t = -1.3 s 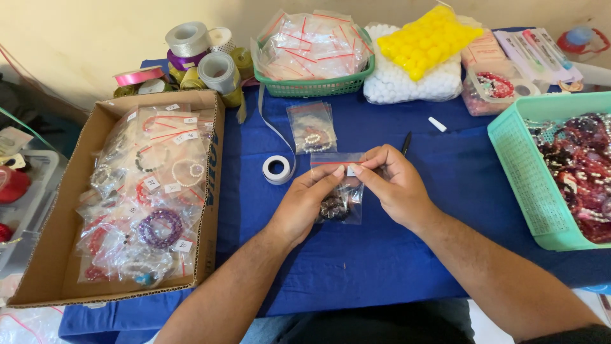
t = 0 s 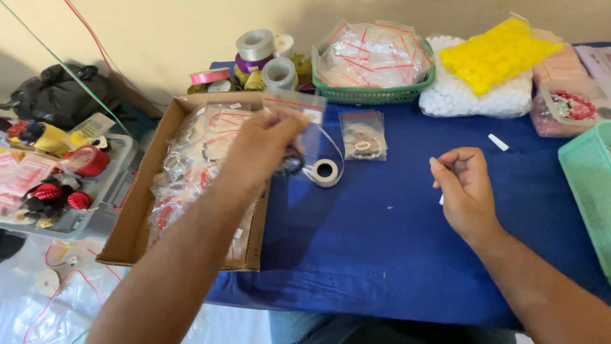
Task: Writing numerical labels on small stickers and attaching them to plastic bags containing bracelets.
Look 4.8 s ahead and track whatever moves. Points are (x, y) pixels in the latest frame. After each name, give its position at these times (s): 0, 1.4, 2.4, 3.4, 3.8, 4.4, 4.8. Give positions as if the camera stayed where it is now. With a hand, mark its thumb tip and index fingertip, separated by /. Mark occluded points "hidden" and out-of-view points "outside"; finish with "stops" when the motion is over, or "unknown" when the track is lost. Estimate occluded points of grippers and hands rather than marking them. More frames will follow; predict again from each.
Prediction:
zip bag with dark bead bracelet: (291, 134) (252, 144) stops
white label sticker roll: (325, 172) (332, 170) (389, 202) (393, 197) (390, 194) (387, 193) (386, 190)
black marker pen with white end: (445, 189) (464, 194) (438, 202) (442, 198) (488, 189) (470, 201) (466, 204)
left hand: (301, 121)/(304, 123) (334, 182)/(329, 173) (387, 210)/(388, 198) (385, 207)/(386, 190) (385, 204)/(383, 190) (385, 199)/(382, 187) (381, 198)/(380, 183)
right hand: (434, 166)/(446, 159) (441, 170)/(445, 159) (398, 212)/(397, 194) (400, 212)/(400, 190) (420, 186)/(431, 173) (409, 196)/(401, 186) (406, 200)/(403, 192)

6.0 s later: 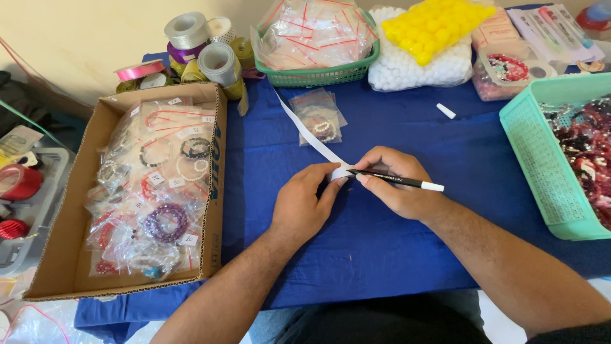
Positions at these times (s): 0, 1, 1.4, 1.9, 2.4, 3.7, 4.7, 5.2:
white label sticker roll: (340, 173) (340, 174) (339, 175) (337, 175) (338, 174) (338, 172) (333, 166) (300, 156)
black marker pen with white end: (396, 180) (392, 179) (391, 180) (392, 179) (389, 180) (410, 139) stops
small white number sticker: hidden hidden hidden hidden hidden hidden (341, 166) (366, 131)
left hand: (341, 182)/(337, 167) (342, 182)/(339, 168) (342, 183)/(339, 168) (340, 182)/(338, 168) (340, 181)/(337, 168) (343, 187)/(334, 170) (337, 181)/(330, 168) (310, 172)/(315, 158)
right hand: (362, 179)/(359, 172) (358, 177)/(357, 172) (357, 178)/(357, 174) (358, 176)/(359, 173) (357, 177)/(357, 173) (353, 175)/(353, 157) (348, 183)/(351, 173) (367, 150)/(373, 133)

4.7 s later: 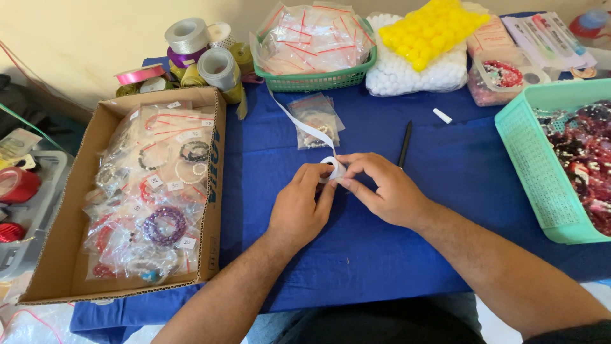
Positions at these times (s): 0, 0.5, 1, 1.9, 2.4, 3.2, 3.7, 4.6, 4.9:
zip bag with cream bead bracelet: (316, 125) (316, 125) (316, 125) (327, 181) (337, 188) (341, 191) (340, 190) (191, 166) (191, 166)
white label sticker roll: (331, 169) (299, 159) (275, 162) stops
small white number sticker: (339, 169) (363, 135) (349, 108) (353, 154) (353, 168) (356, 167) (357, 166) hidden hidden
left hand: (335, 184)/(329, 171) (308, 175)/(314, 161) (308, 179)/(292, 156) (319, 167)/(326, 163) (332, 176)/(336, 164) (336, 180)/(341, 165) (336, 179)/(340, 166) (187, 116)/(191, 118) (185, 142)/(153, 124)
right hand: (346, 186)/(349, 176) (365, 154)/(370, 136) (341, 128)/(352, 107) (365, 187)/(360, 156) (364, 165)/(360, 166) (359, 170)/(367, 167) (366, 164)/(378, 158) (381, 152)/(390, 140) (381, 150)/(390, 138)

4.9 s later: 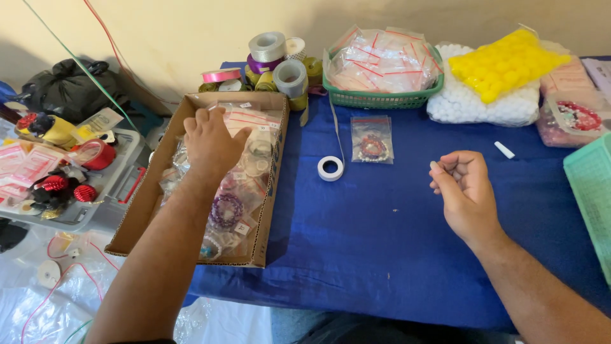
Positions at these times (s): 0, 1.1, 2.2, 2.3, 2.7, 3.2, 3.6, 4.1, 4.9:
white label sticker roll: (330, 168) (366, 183) (386, 192) (387, 192) (388, 192) (390, 189) (388, 185) (386, 188) (385, 189)
black marker pen with white end: hidden (424, 176) (421, 193) (423, 193) (425, 193) (422, 188) (457, 189) (441, 204) (436, 205)
left hand: (249, 134)/(225, 114) (362, 201)/(361, 187) (387, 202)/(385, 187) (386, 200)/(383, 184) (389, 200)/(386, 185) (387, 198)/(388, 182) (383, 193)/(381, 178) (385, 197)/(384, 181) (387, 198)/(386, 183)
right hand: (434, 170)/(446, 160) (419, 178)/(407, 161) (404, 204)/(403, 189) (405, 203)/(406, 189) (406, 203)/(407, 190) (413, 203)/(407, 180) (444, 173)/(429, 191) (408, 197)/(404, 190) (404, 195)/(403, 192)

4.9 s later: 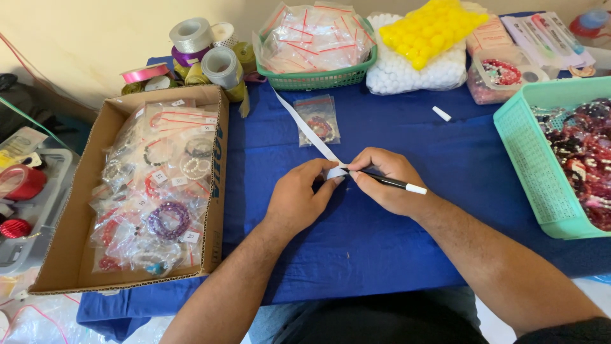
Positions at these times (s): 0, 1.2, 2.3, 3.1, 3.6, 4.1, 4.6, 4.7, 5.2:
white label sticker roll: (335, 172) (335, 173) (334, 173) (329, 166) (332, 164) (337, 161) (333, 160) (333, 159) (285, 151)
black marker pen with white end: (384, 180) (387, 176) (389, 177) (403, 152) (406, 144) stops
small white number sticker: hidden hidden hidden hidden hidden (344, 159) (341, 158) (340, 158) (346, 131)
left hand: (338, 181)/(335, 166) (338, 179)/(334, 167) (337, 180)/(335, 167) (335, 176)/(328, 163) (336, 178)/(328, 163) (336, 180)/(335, 161) (333, 178)/(332, 158) (332, 176)/(330, 158) (297, 161)/(299, 148)
right hand: (355, 175)/(353, 172) (358, 173)/(357, 169) (359, 173)/(358, 173) (414, 141)/(402, 122) (343, 175)/(347, 150) (343, 171)/(349, 152) (345, 171)/(349, 162) (347, 172)/(349, 166) (348, 166)/(353, 134)

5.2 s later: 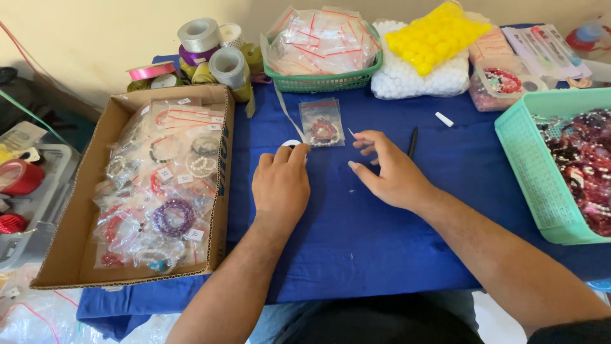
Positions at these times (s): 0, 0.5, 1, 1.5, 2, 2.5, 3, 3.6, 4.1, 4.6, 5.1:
zip bag with red bead bracelet: (322, 123) (322, 123) (352, 155) (335, 175) (340, 178) (342, 179) (339, 180) (244, 140) (156, 151) (162, 143) (162, 143)
black marker pen with white end: (411, 146) (411, 146) (411, 146) (411, 146) (411, 146) (411, 146) (411, 146) (411, 146) (411, 146) (412, 162) (418, 167)
small white number sticker: (351, 133) (357, 124) (364, 115) (365, 143) (353, 161) (354, 164) (352, 164) (259, 111) hidden hidden hidden
left hand: (303, 161)/(305, 147) (307, 168)/(296, 149) (324, 150)/(324, 157) (328, 154)/(329, 152) (332, 156)/(337, 157) (340, 166)/(341, 157) (342, 168)/(333, 156) (247, 119)/(235, 104) (169, 140)/(145, 126) (246, 116)/(226, 92) (298, 166)/(289, 152)
right hand: (353, 167)/(358, 136) (340, 135)/(352, 109) (363, 148)/(372, 119) (376, 156)/(376, 145) (363, 161)/(363, 160) (360, 165)/(366, 161) (360, 161)/(370, 157) (384, 144)/(395, 133) (388, 143)/(398, 134) (397, 140)/(412, 128) (406, 147)/(405, 135)

